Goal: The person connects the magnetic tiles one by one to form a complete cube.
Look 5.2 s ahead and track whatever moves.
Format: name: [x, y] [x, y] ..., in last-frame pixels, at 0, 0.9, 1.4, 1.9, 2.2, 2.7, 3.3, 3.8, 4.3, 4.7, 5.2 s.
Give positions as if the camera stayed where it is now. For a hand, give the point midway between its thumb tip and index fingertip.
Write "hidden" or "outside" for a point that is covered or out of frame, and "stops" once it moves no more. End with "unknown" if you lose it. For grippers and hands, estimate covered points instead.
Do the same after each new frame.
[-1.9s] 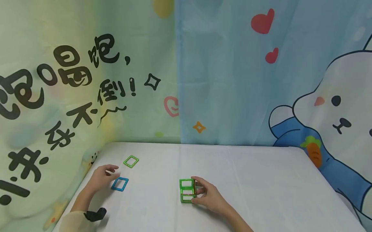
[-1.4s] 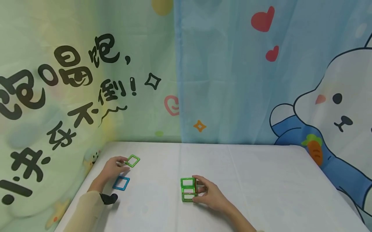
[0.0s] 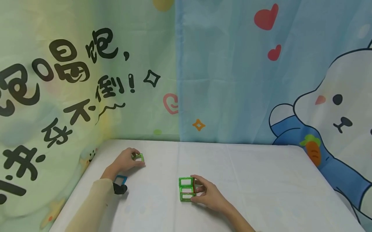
green square magnetic tile: [139, 159] [154, 170] [167, 179] [172, 186] [176, 188] [177, 189] stops
left hand: [158, 157] [171, 163] [182, 171] [187, 178] [189, 179] [191, 180] [193, 180] [193, 183] [194, 185] [193, 183] [166, 178]

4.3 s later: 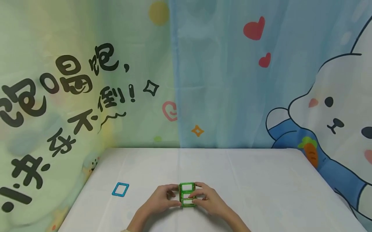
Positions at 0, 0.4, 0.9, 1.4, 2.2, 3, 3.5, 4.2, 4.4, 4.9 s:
blue square magnetic tile: [120, 189] [120, 189] [120, 189] [120, 189] [120, 189] [123, 187] [139, 180] [163, 184] [168, 185] [175, 185]
left hand: [194, 190] [193, 188] [167, 183] [141, 178] [136, 184] [138, 183] [154, 177] [175, 180] [180, 180] [186, 181]
right hand: [202, 192] [205, 184] stops

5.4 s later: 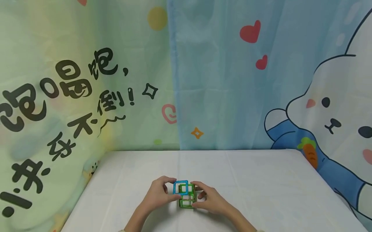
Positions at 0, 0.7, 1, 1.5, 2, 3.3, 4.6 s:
blue square magnetic tile: [181, 188] [187, 189] [187, 190] stops

